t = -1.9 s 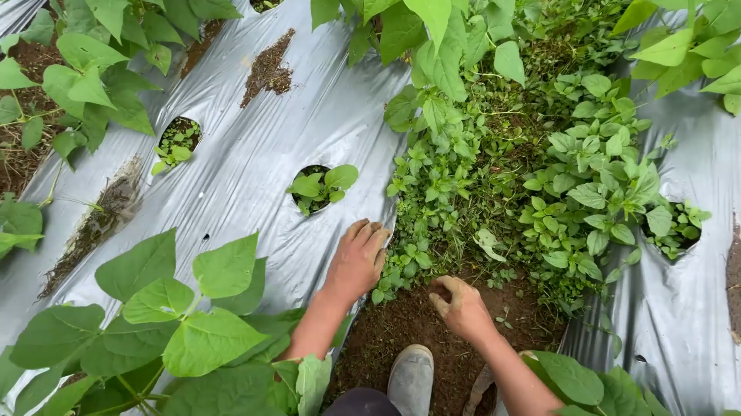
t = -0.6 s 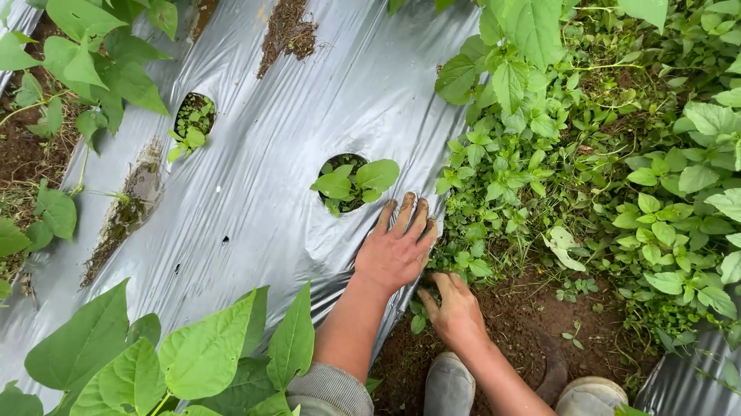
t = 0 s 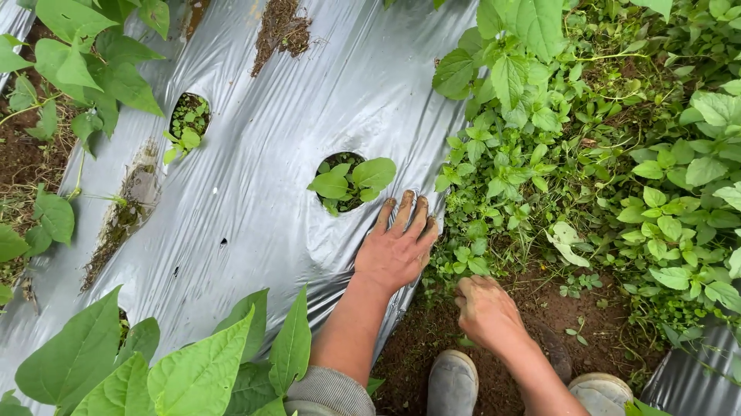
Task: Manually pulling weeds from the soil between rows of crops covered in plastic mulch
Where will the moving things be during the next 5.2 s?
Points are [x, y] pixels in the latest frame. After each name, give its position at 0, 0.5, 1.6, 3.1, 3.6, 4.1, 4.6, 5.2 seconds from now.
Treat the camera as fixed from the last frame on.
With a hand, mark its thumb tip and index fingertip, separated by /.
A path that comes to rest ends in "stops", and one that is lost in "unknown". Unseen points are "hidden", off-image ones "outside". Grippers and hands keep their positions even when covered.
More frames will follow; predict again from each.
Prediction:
bunch of leafy green weeds: [454, 263] [441, 268] [451, 272] [480, 263] [436, 279] [445, 283] [455, 285] [465, 284]
left hand: [430, 249]/[434, 220] [414, 249]/[434, 226] stops
right hand: [465, 301]/[460, 300] [425, 284]/[438, 261] [449, 290]/[441, 281] [460, 280]/[464, 271] [434, 292]/[426, 281] [433, 314]/[433, 281] [452, 310]/[449, 288] [449, 301]/[460, 288]

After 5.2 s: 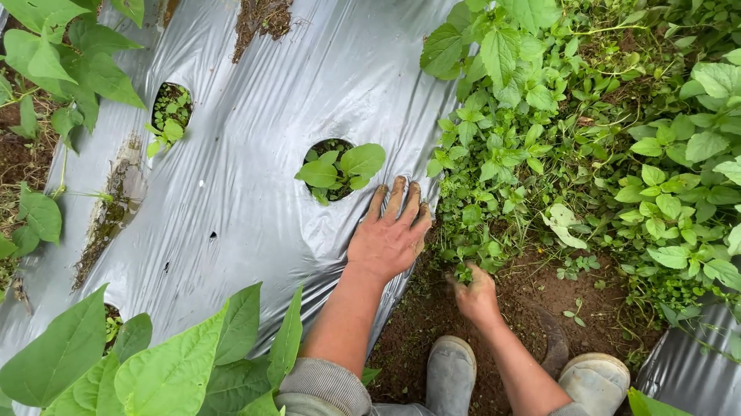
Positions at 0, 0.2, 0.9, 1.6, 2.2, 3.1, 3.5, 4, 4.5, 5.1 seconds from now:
bunch of leafy green weeds: [463, 269] [433, 279] [440, 279] [450, 259] [439, 277] [454, 245] [495, 240] [449, 249] [512, 246] [447, 261]
right hand: [448, 286]/[458, 273] [422, 291]/[428, 272] [419, 295]/[438, 274] [440, 281]/[450, 265] [427, 287]/[431, 279] [432, 263]/[456, 234] [476, 252]/[482, 241] [439, 258]/[453, 228] [517, 262]/[517, 274] [451, 263]/[458, 247]

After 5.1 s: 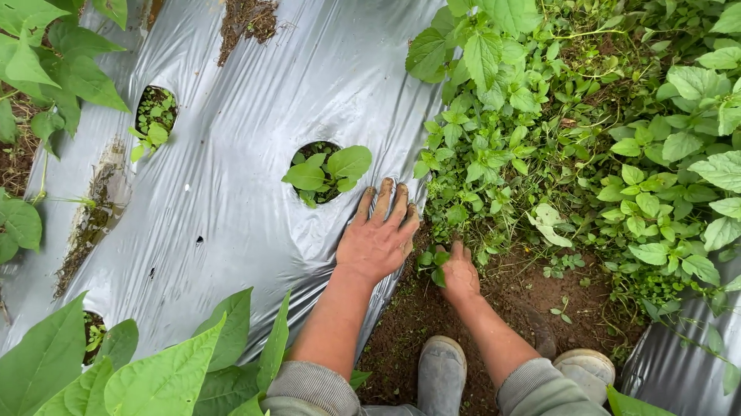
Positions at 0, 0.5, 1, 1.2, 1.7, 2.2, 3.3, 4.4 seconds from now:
bunch of leafy green weeds: [437, 263] [484, 261] [446, 272] [470, 265] [454, 260] [500, 241] [536, 237] [457, 240]
right hand: [440, 265]/[448, 249] [481, 262]/[483, 251] [455, 281]/[457, 266] [470, 285]/[471, 286] [428, 267]/[454, 247] [490, 255]/[487, 252] [532, 262]/[532, 251] [448, 243]/[456, 228]

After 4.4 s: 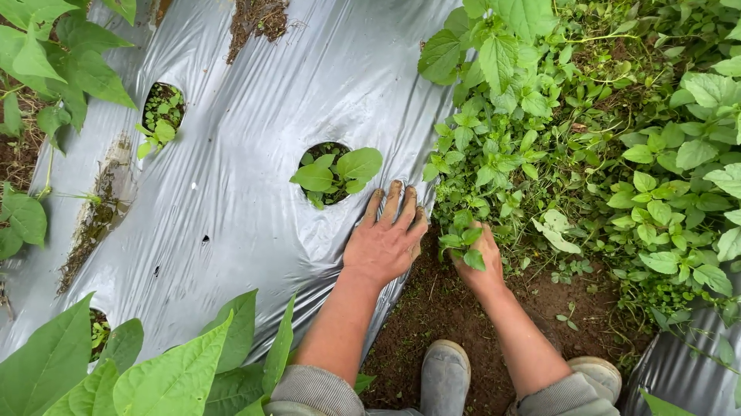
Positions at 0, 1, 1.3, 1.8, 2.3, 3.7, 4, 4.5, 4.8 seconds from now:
bunch of leafy green weeds: [463, 244] [447, 247] [494, 254] [456, 262] [450, 251] [457, 262] [445, 279] [500, 246] [441, 259]
right hand: [455, 246]/[463, 231] [479, 229]/[475, 222] [498, 268]/[494, 269] [476, 250]/[468, 247] [467, 241]/[473, 224] [475, 272]/[462, 253] [460, 275]/[461, 274] [492, 260]/[493, 249] [452, 279]/[456, 270]

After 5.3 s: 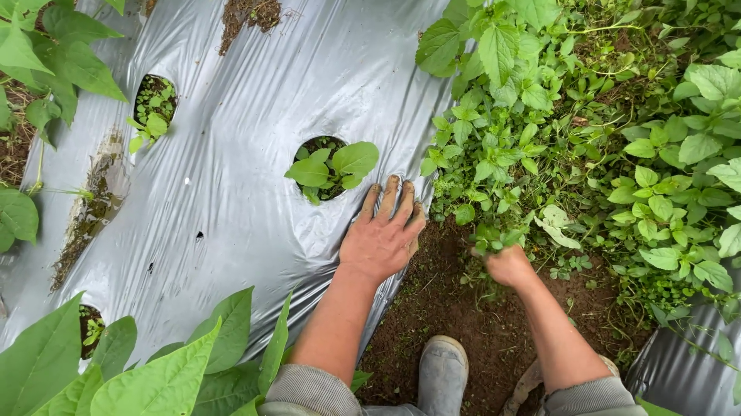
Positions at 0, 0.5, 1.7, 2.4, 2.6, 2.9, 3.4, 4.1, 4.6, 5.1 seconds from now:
bunch of leafy green weeds: [494, 239] [451, 273] [501, 239] [549, 226] [507, 254] [501, 261] [488, 248] [509, 237] [735, 187] [530, 330]
left hand: [398, 237]/[423, 212] [398, 238]/[422, 215] [400, 238]/[423, 214] [399, 239]/[424, 213] [399, 238]/[423, 215] [399, 237]/[424, 212] [400, 237]/[423, 213] [397, 239]/[422, 216] [420, 243]/[423, 207] [424, 245]/[429, 209]
right hand: [472, 251]/[478, 259] [466, 269]/[463, 264] [480, 259]/[485, 247] [511, 253]/[528, 233] [498, 278]/[509, 251] [510, 260]/[508, 251] [491, 259]/[501, 249] [506, 265]/[515, 259] [716, 161]/outside [528, 359]/[525, 344]

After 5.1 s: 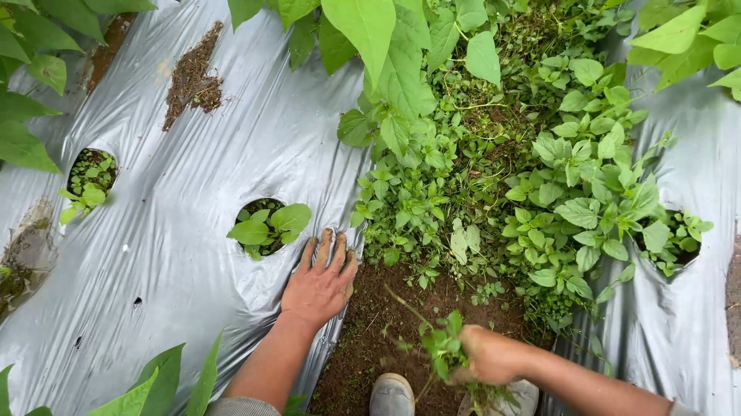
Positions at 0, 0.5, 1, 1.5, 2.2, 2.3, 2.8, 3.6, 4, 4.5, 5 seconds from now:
small bunch of green weeds: [388, 245] [388, 245] [388, 245] [384, 226] [384, 243] [384, 249] [378, 251] [402, 221] [389, 249] [394, 192] [413, 237]
right hand: [449, 377]/[447, 364] outside [361, 267]/[358, 260] [384, 251]/[380, 250] [375, 260]/[376, 258] [386, 268]/[383, 266] [380, 269]/[376, 250] [401, 243]/[399, 243] [398, 262]/[392, 260] [387, 216]/[390, 216] [405, 268]/[402, 266]

